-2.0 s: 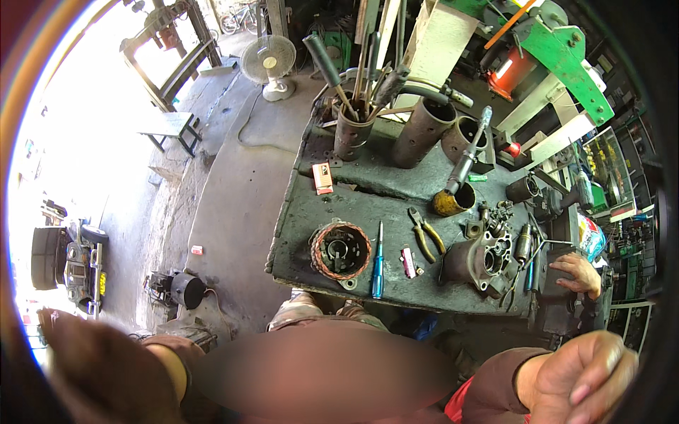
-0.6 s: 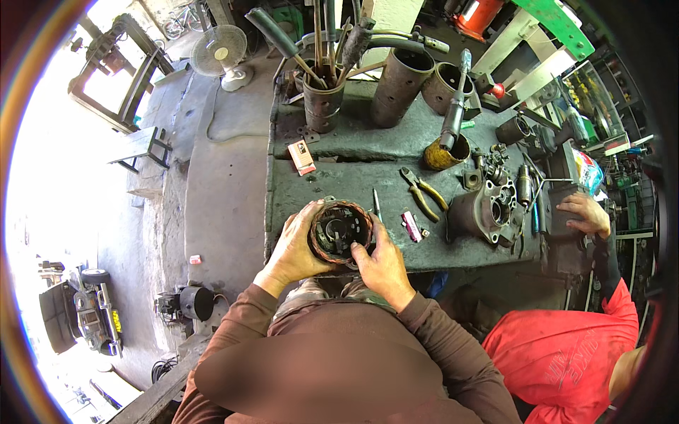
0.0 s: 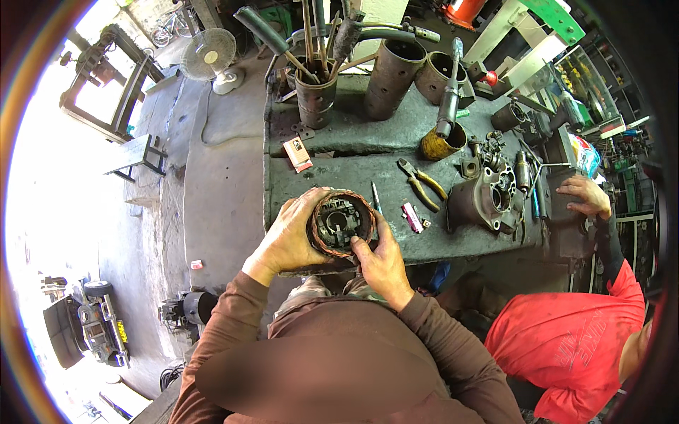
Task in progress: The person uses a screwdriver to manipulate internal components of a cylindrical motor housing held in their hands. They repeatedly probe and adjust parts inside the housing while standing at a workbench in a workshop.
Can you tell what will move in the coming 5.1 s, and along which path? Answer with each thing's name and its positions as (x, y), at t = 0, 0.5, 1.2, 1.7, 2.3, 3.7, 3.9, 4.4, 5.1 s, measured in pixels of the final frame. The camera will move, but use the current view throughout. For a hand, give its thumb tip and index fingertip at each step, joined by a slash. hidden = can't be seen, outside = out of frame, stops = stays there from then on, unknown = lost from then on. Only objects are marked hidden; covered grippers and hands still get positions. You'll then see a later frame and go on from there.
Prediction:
copper-wound stator ring: (343, 224) (345, 227) (347, 222) (338, 235) (335, 279) (353, 298) (350, 301) (356, 301) (360, 298)
left hand: (336, 255)/(326, 190) (337, 257)/(328, 191) (332, 257)/(336, 184) (336, 265)/(296, 201) (329, 274)/(293, 220) (350, 298)/(327, 242) (358, 310)/(327, 247) (359, 311)/(332, 247) (355, 294)/(344, 240)
right hand: (354, 240)/(372, 212) (356, 243)/(368, 218) (356, 237)/(362, 218) (360, 250)/(377, 208) (379, 274)/(385, 255) (378, 283)/(377, 264) (374, 282)/(369, 268) (368, 281)/(364, 268) (362, 271)/(359, 261)

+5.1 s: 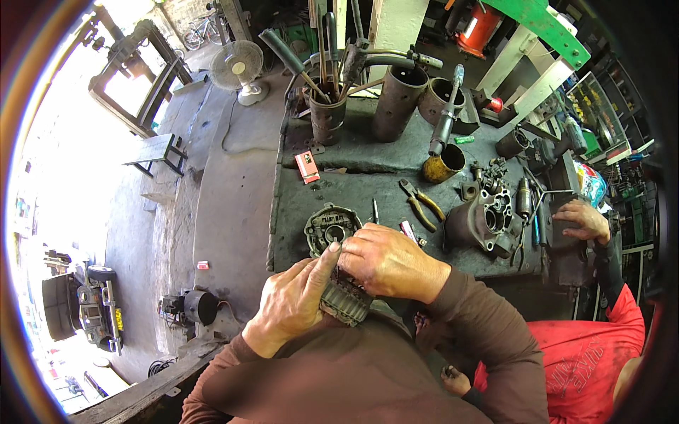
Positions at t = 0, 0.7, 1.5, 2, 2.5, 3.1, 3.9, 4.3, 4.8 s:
copper-wound stator ring: (345, 298) (327, 278) (340, 231) (336, 236) (335, 236) (338, 231) (338, 230) (337, 231) (335, 238)
round metal motor housing: (332, 228) (332, 228) (332, 228) (334, 237) (333, 235) (336, 231) (336, 234) (335, 237) (334, 243)
left hand: (342, 296)/(333, 239) (303, 278)/(301, 225) (316, 227)/(317, 205) (313, 232)/(312, 212) (309, 231)/(308, 215) (313, 225)/(311, 209) (333, 269)/(310, 209) (338, 263)/(313, 212) (330, 275)/(303, 235)
right hand: (350, 274)/(348, 265) (374, 241)/(373, 232) (350, 246)/(361, 224) (347, 249)/(364, 225) (350, 249)/(365, 224) (352, 245)/(368, 224) (353, 242)/(365, 221) (355, 243)/(367, 227) (359, 238)/(362, 223)

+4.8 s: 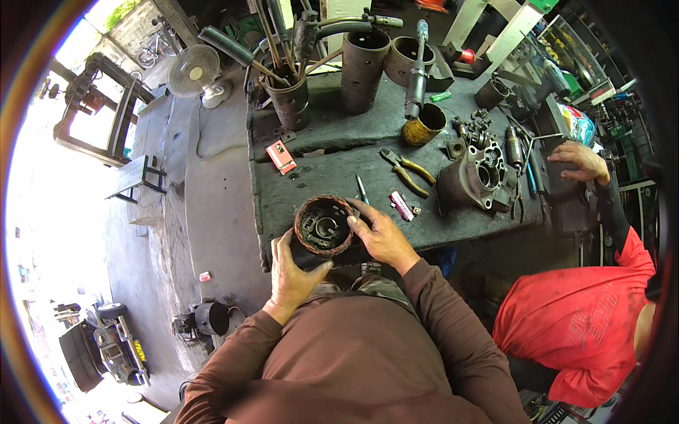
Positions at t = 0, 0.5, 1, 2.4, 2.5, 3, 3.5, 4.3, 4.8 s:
left hand: (327, 264)/(291, 229) (307, 214)/(298, 207) (306, 210)/(297, 206) (306, 211)/(294, 211) (299, 214)/(285, 217) (290, 213)/(270, 193) (369, 323)/(371, 304) (303, 321)/(297, 307) (330, 330)/(316, 317)
right hand: (349, 220)/(350, 203) (339, 239)/(355, 216) (342, 236)/(354, 210) (337, 233)/(353, 207) (337, 231)/(352, 208) (391, 305)/(397, 296) (431, 310)/(434, 302) (486, 249)/(493, 245) (507, 205)/(516, 202)

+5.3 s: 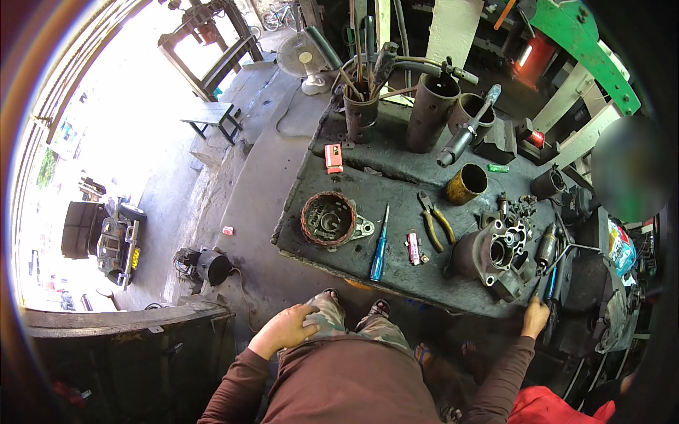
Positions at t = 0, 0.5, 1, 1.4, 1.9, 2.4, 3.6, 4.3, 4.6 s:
copper-wound stator ring: (328, 218) (328, 218) (328, 218) (333, 228) (331, 238) (326, 238) (326, 237) (328, 243) (328, 242)
round metal motor housing: (337, 223) (337, 223) (337, 223) (338, 231) (331, 242) (329, 241) (330, 240) (333, 246) (333, 246)
needle-nose pliers: (536, 289) (484, 324) (326, 248) (375, 231) (365, 221) (344, 225) (327, 223) (321, 221) (321, 218)
left hand: (317, 328)/(315, 309) (342, 282)/(361, 249) (343, 249)/(359, 250) (320, 218)/(318, 199) (313, 242)/(312, 220) (313, 262)/(300, 217) (301, 264)/(308, 215) (312, 262)/(327, 208) (311, 261)/(327, 208)
right hand: (534, 297)/(533, 305) (511, 330)/(494, 336) (331, 280)/(327, 284) (359, 261)/(361, 262) (351, 242)/(359, 240) (362, 258)/(369, 255) (341, 251)/(350, 245) (328, 253)/(346, 249) (329, 251)/(347, 246)

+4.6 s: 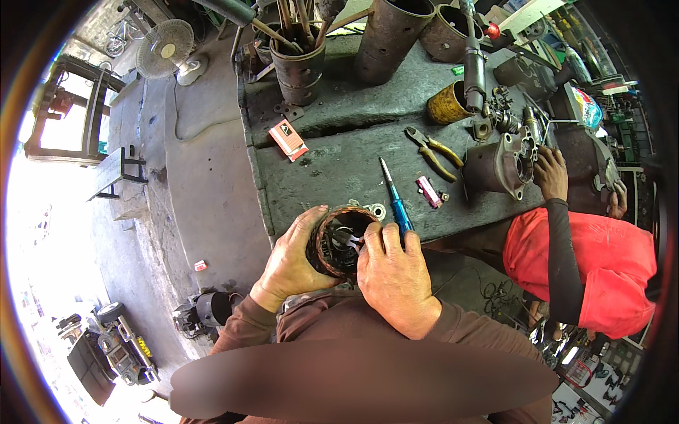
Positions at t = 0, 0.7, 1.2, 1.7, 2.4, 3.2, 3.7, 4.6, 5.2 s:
copper-wound stator ring: (345, 241) (344, 240) (338, 240) (335, 240) (342, 243) (353, 236) (361, 239) (337, 245) (322, 248)
round metal motor housing: (345, 236) (344, 236) (336, 241) (332, 242) (339, 243) (351, 236) (358, 238) (340, 235) (323, 238)
needle-nose pliers: (353, 241) (350, 241) (346, 234) hidden hidden (386, 229) (388, 242) (350, 266) (329, 267)
left hand: (341, 271)/(324, 207) (338, 269)/(323, 208) (339, 272)/(322, 209) (341, 271)/(323, 207) (342, 272)/(317, 206) (355, 274)/(319, 206) (360, 274)/(326, 211) (322, 240)/(321, 206) (295, 241)/(301, 215)
right hand: (362, 255)/(374, 236) (363, 256)/(371, 244) (362, 245)/(365, 231) (360, 236)/(362, 223) (356, 219)/(354, 204) (401, 245)/(408, 236) (393, 260)/(403, 255) (365, 292)/(373, 290) (341, 293)/(348, 289)

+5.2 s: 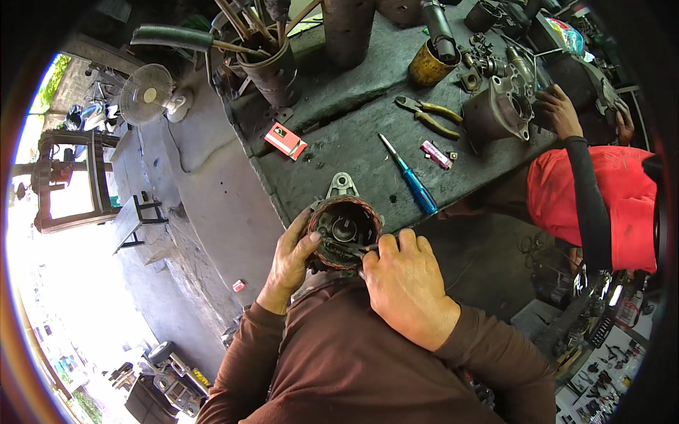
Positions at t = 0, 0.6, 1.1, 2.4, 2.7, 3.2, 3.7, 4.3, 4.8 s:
copper-wound stator ring: (345, 232) (346, 230) (352, 231) (359, 230) (360, 229) (356, 230) (358, 241) (361, 230) (359, 228)
round metal motor housing: (344, 223) (342, 221) (349, 222) (356, 222) (357, 222) (352, 221) (351, 242) (356, 221) (356, 221)
needle-nose pliers: (353, 248) (345, 249) (347, 254) (354, 250) (354, 244) (356, 233) (363, 232) (373, 231) (366, 237)
left hand: (315, 231)/(318, 206) (317, 237)/(318, 208) (326, 242)/(322, 203) (332, 240)/(329, 204) (333, 238)/(331, 201) (335, 237)/(333, 201) (334, 235)/(333, 202) (336, 237)/(334, 203) (330, 234)/(331, 203)
right hand: (371, 271)/(378, 266) (361, 274)/(369, 268) (362, 278)/(370, 276) (366, 269)/(384, 267) (380, 263)/(387, 260) (387, 239)/(386, 233) (354, 225)/(354, 218) (392, 249)/(401, 235) (380, 255)/(392, 251)

